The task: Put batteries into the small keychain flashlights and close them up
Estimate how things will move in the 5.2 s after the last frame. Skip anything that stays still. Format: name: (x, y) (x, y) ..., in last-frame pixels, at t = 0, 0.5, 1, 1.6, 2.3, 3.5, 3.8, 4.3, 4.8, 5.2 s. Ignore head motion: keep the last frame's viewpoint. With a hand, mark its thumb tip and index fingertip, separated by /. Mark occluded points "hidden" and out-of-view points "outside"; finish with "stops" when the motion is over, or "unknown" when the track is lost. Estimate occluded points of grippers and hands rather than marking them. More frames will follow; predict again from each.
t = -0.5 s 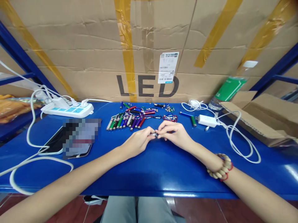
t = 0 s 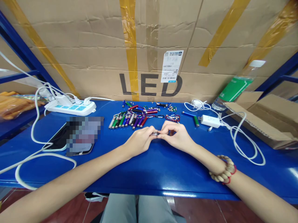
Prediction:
left hand: (155, 135)/(156, 137) (156, 133)/(154, 137) (157, 133)/(154, 135) (157, 133)/(158, 130) stops
right hand: (156, 135)/(162, 139) (155, 133)/(162, 137) (156, 132)/(163, 136) (154, 131)/(162, 135) (156, 130)/(159, 132) (157, 130)/(157, 124) (158, 131)/(157, 129) (158, 129)/(157, 127) (158, 130)/(158, 130) (158, 130)/(158, 130)

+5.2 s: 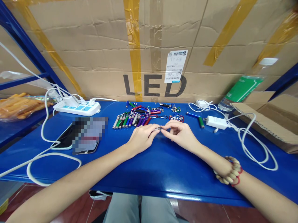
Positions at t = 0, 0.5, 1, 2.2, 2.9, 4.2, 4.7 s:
silver keychain flashlight: (157, 129) (157, 129) (157, 129) (159, 135) stops
left hand: (158, 130)/(160, 129) (158, 130)/(161, 129) (158, 130)/(160, 130) (159, 137)/(164, 137) (159, 136)/(162, 135) (160, 136)/(163, 134) (161, 137)/(163, 133)
right hand: (161, 131)/(161, 131) (161, 131)/(161, 131) (161, 131)/(161, 131) (162, 137)/(166, 140) (160, 136)/(168, 137) stops

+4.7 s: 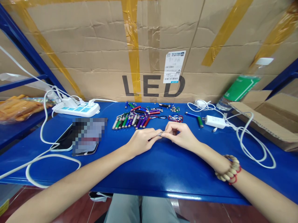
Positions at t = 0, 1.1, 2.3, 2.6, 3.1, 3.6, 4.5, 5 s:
left hand: (161, 137)/(163, 134) (161, 136)/(163, 133) (160, 133)/(162, 129) (157, 131)/(159, 129) (158, 133)/(161, 131) (159, 137)/(164, 135) (159, 135)/(162, 132) (158, 133)/(161, 131)
right hand: (160, 134)/(168, 137) (160, 134)/(168, 137) (160, 131)/(165, 134) (161, 131)/(160, 125) (163, 131)/(161, 130) (161, 137)/(165, 138) (159, 134)/(166, 137) (159, 133)/(165, 135)

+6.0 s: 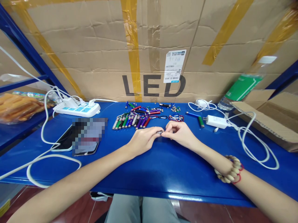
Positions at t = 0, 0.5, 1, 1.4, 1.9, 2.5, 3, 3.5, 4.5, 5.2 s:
left hand: (159, 134)/(164, 132) (156, 132)/(160, 131) (158, 133)/(162, 131) (159, 133)/(163, 133) (158, 139)/(160, 140) (159, 137)/(157, 139) (159, 136)/(156, 137) (159, 136)/(161, 132) (158, 133)/(160, 127) (160, 135)/(161, 131)
right hand: (160, 134)/(167, 134) (161, 133)/(162, 130) (161, 134)/(162, 130) (161, 134)/(163, 135) (161, 139)/(167, 143) (162, 137)/(169, 140) (161, 135)/(167, 138) (160, 135)/(166, 136) (161, 134)/(163, 123) (171, 127)/(169, 123)

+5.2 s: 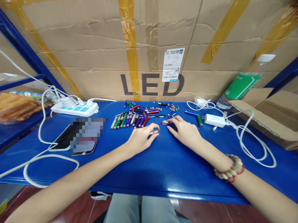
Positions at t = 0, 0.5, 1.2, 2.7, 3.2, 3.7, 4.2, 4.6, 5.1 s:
silver keychain flashlight: (154, 131) (154, 132) (154, 132) (146, 128) (152, 131) (147, 128) (150, 129) (150, 130) (150, 127)
silver carabiner clip: hidden (169, 123) (167, 123) (163, 126) (162, 137) (156, 130) (157, 133) (157, 133) (160, 124)
red carabiner clip: (166, 123) (177, 124) (175, 124) hidden hidden (183, 125) stops
left hand: (158, 134)/(159, 130) (158, 134)/(159, 130) (158, 134)/(159, 130) (153, 127)/(150, 127) (158, 134)/(156, 133) (152, 127)/(150, 128) (155, 131)/(153, 131) (155, 131)/(153, 132) (154, 128)/(155, 129)
right hand: (169, 126)/(168, 122) (174, 124)/(174, 125) (171, 124)/(169, 123) (162, 126)/(161, 125) (163, 132)/(158, 133) (162, 131)/(154, 123) (159, 135)/(154, 128) (159, 134)/(157, 133) (164, 128)/(159, 123)

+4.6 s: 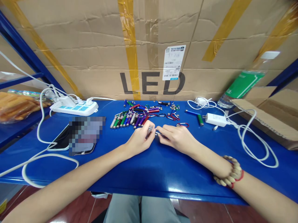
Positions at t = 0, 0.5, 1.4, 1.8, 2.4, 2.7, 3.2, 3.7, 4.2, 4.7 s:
silver keychain flashlight: (150, 129) (150, 126) (154, 128) (151, 129) (154, 126) (152, 121) (150, 122) (150, 122) hidden hidden
silver carabiner clip: (157, 133) (160, 124) (159, 124) (159, 124) (163, 124) hidden hidden hidden hidden hidden
red carabiner clip: (183, 125) (183, 125) (183, 125) (183, 125) (183, 125) (183, 125) (179, 123) (165, 119) stops
left hand: (155, 131)/(153, 132) (154, 127)/(155, 129) (157, 130)/(158, 131) (155, 130)/(155, 122) (149, 132)/(154, 131) (148, 130)/(153, 125) (149, 129)/(150, 124) (153, 133)/(153, 126) (149, 133)/(152, 127) (148, 132)/(150, 128)
right hand: (159, 134)/(157, 133) (164, 127)/(159, 122) (162, 128)/(156, 122) (162, 128)/(156, 121) (166, 127)/(159, 121) (163, 131)/(156, 123) (177, 125)/(176, 123) (164, 120)/(159, 116) (159, 116)/(155, 109) (119, 106)/(118, 106)

